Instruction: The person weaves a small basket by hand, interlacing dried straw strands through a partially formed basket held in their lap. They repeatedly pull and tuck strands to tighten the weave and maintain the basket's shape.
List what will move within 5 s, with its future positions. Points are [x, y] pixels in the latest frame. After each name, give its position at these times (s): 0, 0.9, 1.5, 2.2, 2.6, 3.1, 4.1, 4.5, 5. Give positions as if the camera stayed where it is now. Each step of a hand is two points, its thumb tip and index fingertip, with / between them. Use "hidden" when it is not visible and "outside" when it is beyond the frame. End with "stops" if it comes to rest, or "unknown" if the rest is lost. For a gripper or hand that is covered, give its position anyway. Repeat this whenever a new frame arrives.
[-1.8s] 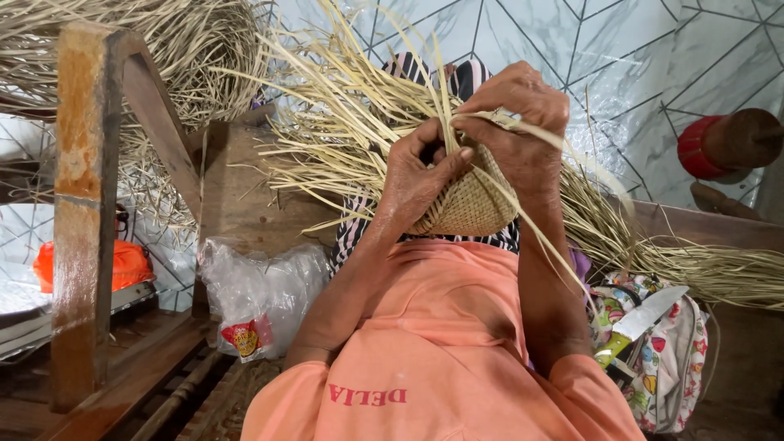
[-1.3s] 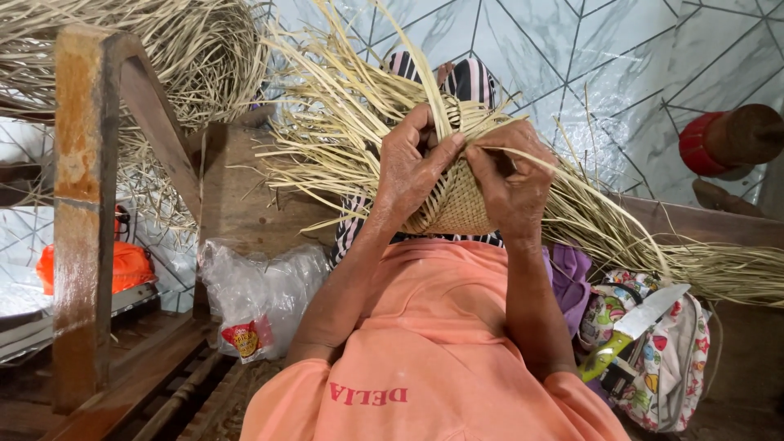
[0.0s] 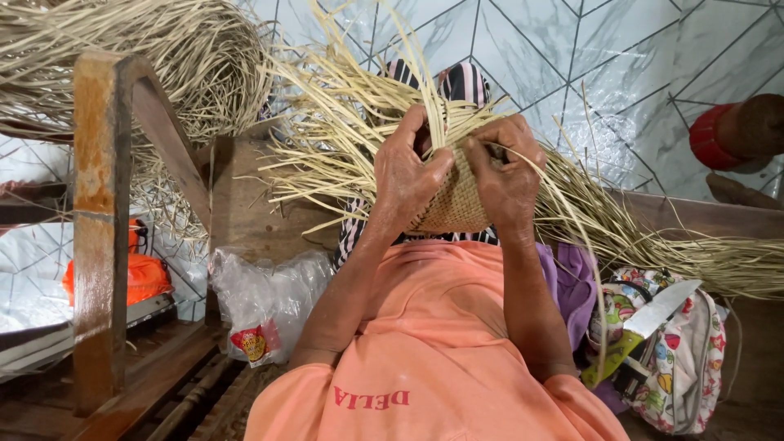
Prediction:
partially woven straw basket: [452, 180] [445, 173] [454, 165] [445, 166] [441, 158] [429, 161] [428, 154] stops
left hand: [443, 155]/[441, 122] [450, 167]/[407, 121] [436, 222]/[409, 116] [420, 230]/[417, 155] [418, 220]/[372, 157] [430, 230]/[379, 149] [409, 214]/[401, 211] [415, 213]/[406, 194] [415, 216]/[405, 188]
right hand: [470, 135]/[474, 143] [518, 136]/[491, 121] [547, 155]/[504, 103] [514, 171]/[496, 126] [503, 172]/[495, 117] [467, 199]/[473, 135] [425, 218]/[437, 205] [424, 215]/[440, 200] [425, 214]/[447, 184]

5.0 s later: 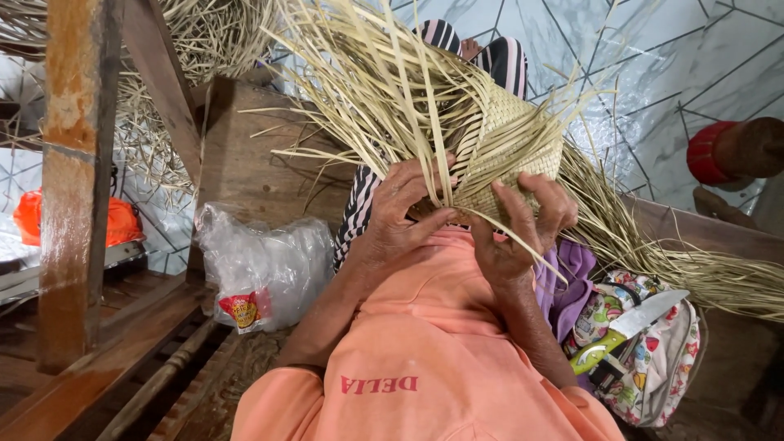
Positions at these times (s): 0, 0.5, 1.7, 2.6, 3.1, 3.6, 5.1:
left hand: [459, 211]/[455, 179] [459, 207]/[448, 184] [455, 208]/[460, 199] [454, 210]/[458, 199] [454, 207]/[453, 195] [453, 197]/[453, 193] [454, 196]/[446, 196]
right hand: [473, 210]/[501, 180] [523, 179]/[532, 138] [464, 232]/[473, 212] [462, 233]/[473, 203] [453, 207]/[466, 199] [462, 196]/[469, 204] [486, 191]/[500, 171]

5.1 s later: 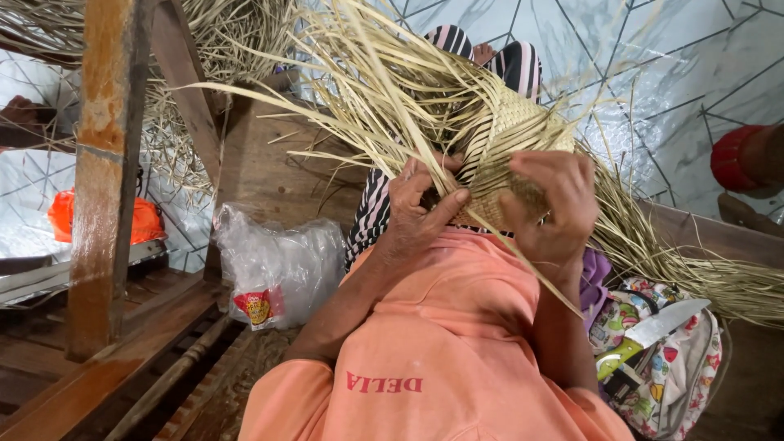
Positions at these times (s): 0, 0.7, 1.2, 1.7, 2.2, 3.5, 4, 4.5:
left hand: [465, 189]/[458, 190] [468, 184]/[462, 174] [476, 196]/[467, 175] [481, 206]/[476, 175] [477, 206]/[475, 172] [475, 205]/[477, 185] [475, 208]/[476, 190] [472, 200]/[478, 195]
right hand: [497, 185]/[512, 165] [494, 188]/[499, 200] [547, 179]/[554, 166] [552, 189]/[547, 145] [510, 212]/[591, 192] [473, 219]/[492, 205] [473, 195]/[478, 195] [484, 211]/[486, 216]

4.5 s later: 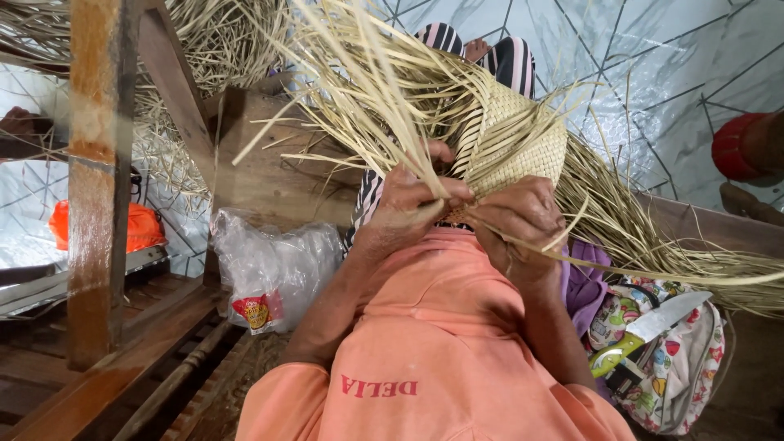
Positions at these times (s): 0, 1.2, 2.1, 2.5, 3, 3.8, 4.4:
left hand: [461, 198]/[468, 193] [464, 189]/[452, 181] [465, 201]/[460, 175] [465, 203]/[462, 177] [470, 209]/[469, 186] [455, 204]/[461, 203] [465, 197]/[456, 188]
right hand: [475, 209]/[476, 214] [454, 204]/[463, 206] [553, 162]/[551, 124] [476, 214]/[491, 189] [462, 193]/[468, 196] [496, 204]/[491, 206] [464, 169]/[460, 172]

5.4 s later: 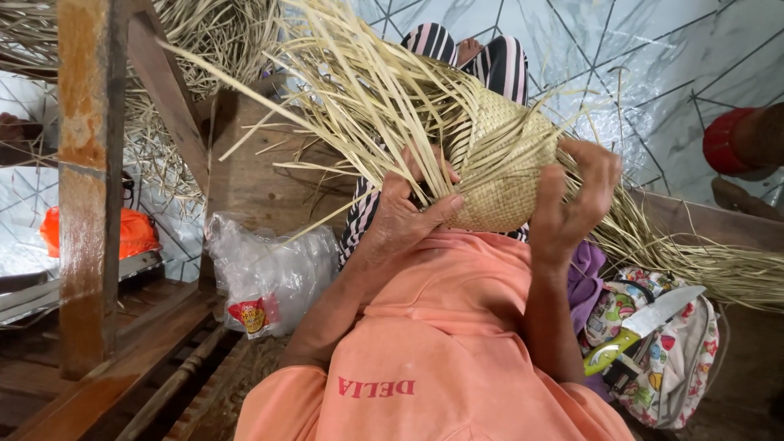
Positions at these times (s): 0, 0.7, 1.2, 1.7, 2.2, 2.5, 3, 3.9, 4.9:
left hand: [462, 193]/[457, 181] [466, 199]/[459, 182] [468, 197]/[467, 183] [457, 199]/[463, 195] [471, 204]/[459, 189] [467, 189]/[457, 186] [459, 179]/[448, 165] [467, 193]/[463, 175] [464, 197]/[459, 181]
right hand: [556, 162]/[551, 148] [486, 202]/[500, 177] [468, 183]/[477, 188] [475, 217]/[476, 221] [450, 167]/[446, 173] [480, 173]/[483, 166] [470, 179]/[482, 189] [524, 168]/[516, 145] [543, 117]/[515, 96]

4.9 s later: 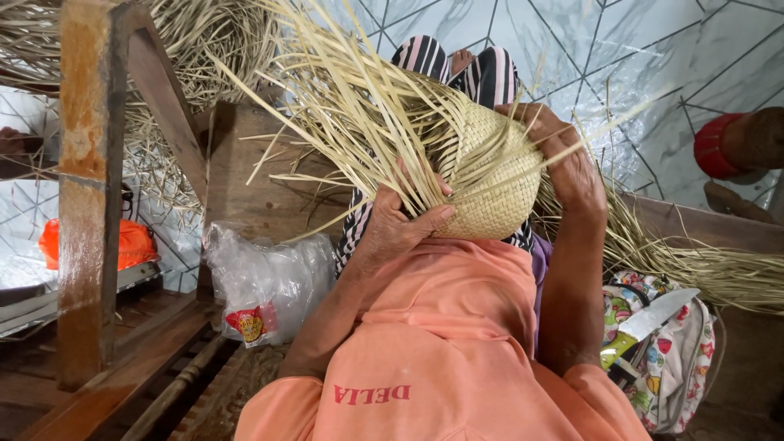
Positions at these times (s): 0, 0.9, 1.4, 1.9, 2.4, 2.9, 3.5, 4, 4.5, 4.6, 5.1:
left hand: [456, 203]/[451, 187] [461, 209]/[457, 193] [453, 196]/[458, 183] [455, 193]/[459, 185] [464, 189]/[456, 185] [456, 173]/[423, 203] [438, 192]/[430, 158] [462, 196]/[449, 160] [460, 194]/[451, 175] [458, 183]/[449, 168] [463, 185]/[450, 171]
right hand: [531, 125]/[504, 105] [451, 190]/[460, 195] [462, 200]/[469, 204] [479, 159]/[478, 160] [459, 157]/[466, 154] [480, 165]/[491, 173] [477, 169]/[494, 169] [480, 171]/[493, 174] [506, 173]/[510, 134] [497, 178]/[498, 144] [472, 174]/[486, 176]

